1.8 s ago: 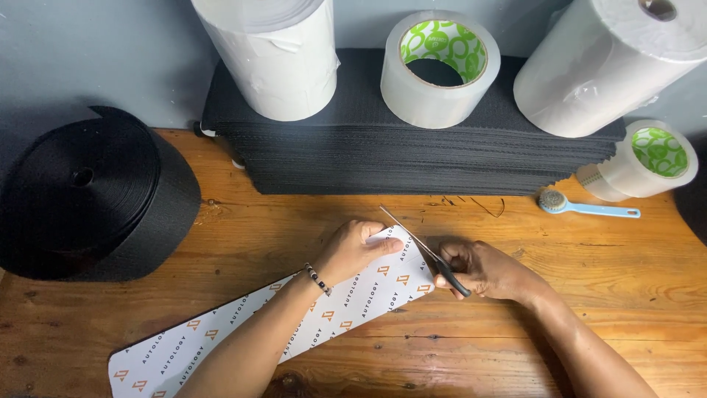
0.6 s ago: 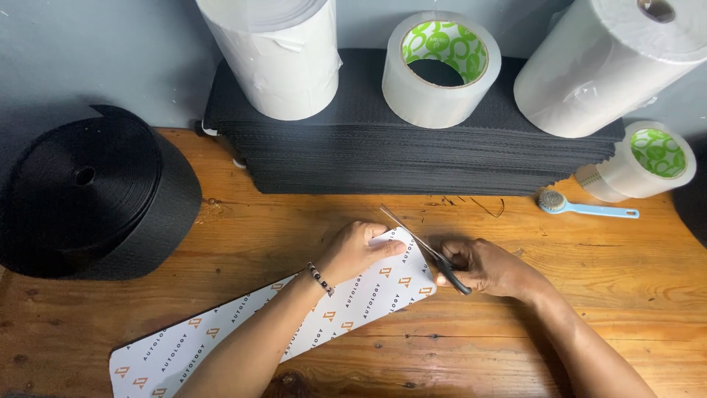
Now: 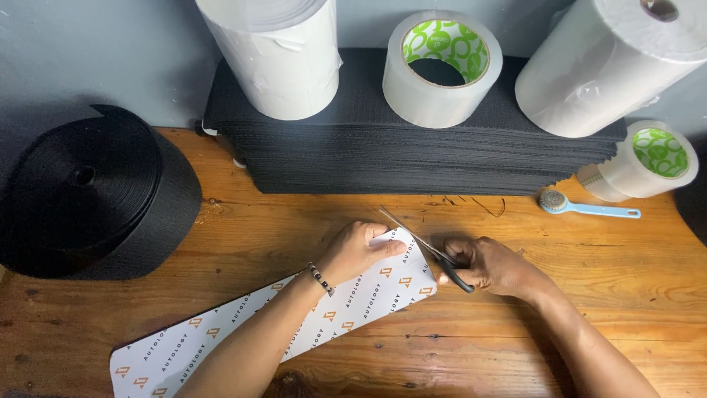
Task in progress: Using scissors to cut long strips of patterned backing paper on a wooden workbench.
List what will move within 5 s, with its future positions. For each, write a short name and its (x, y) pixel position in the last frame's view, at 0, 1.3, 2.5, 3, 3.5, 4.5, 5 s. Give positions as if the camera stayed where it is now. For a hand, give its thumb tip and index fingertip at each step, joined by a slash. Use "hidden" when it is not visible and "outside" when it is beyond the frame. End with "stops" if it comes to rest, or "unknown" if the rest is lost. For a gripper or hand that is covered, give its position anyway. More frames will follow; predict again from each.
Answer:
black-handled scissors: (434, 252) (436, 249) (438, 249) (440, 251) (441, 254) (451, 227) (443, 222)
left hand: (402, 242)/(372, 257) (405, 246)/(372, 258) (406, 247)/(377, 261) (407, 253)/(387, 255) (410, 250)/(388, 260) (408, 259)/(378, 265) (409, 263)/(384, 266)
right hand: (437, 280)/(453, 275) (445, 278)/(455, 271) (456, 281)/(465, 272) (452, 286)/(465, 271) (454, 289)/(459, 268) (454, 254)/(466, 255) (473, 244)/(476, 216)

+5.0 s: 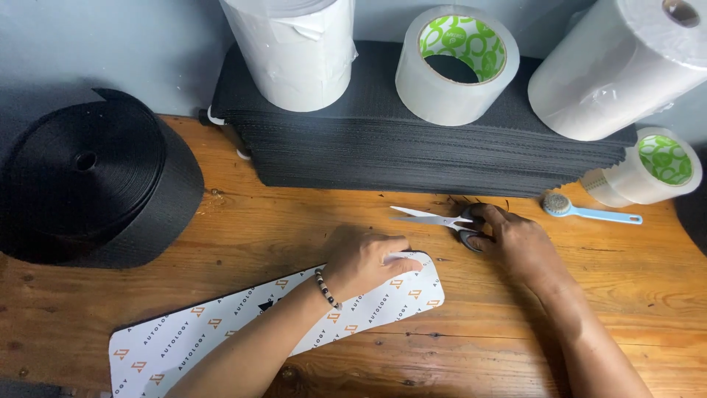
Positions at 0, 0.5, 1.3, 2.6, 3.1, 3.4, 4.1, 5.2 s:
white patterned backing paper strip: (315, 328) (307, 315) (290, 315) (295, 316) (288, 315) (284, 312) (310, 336) (304, 314)
black-handled scissors: (447, 221) (442, 217) (447, 208) (439, 239) (448, 232) (432, 237) (427, 236) (387, 244)
left hand: (416, 261)/(389, 264) (398, 231)/(375, 245) (377, 215)/(370, 228) (381, 221)/(363, 235) (373, 214)/(369, 223) (362, 205)/(344, 221) (346, 222)/(339, 227) (316, 211)/(311, 219)
right hand: (476, 244)/(481, 216) (466, 238)/(476, 212) (463, 234)/(472, 208) (425, 264)/(436, 235) (431, 261)/(430, 242) (418, 263)/(412, 253) (402, 248)/(423, 234) (383, 279)/(398, 265)

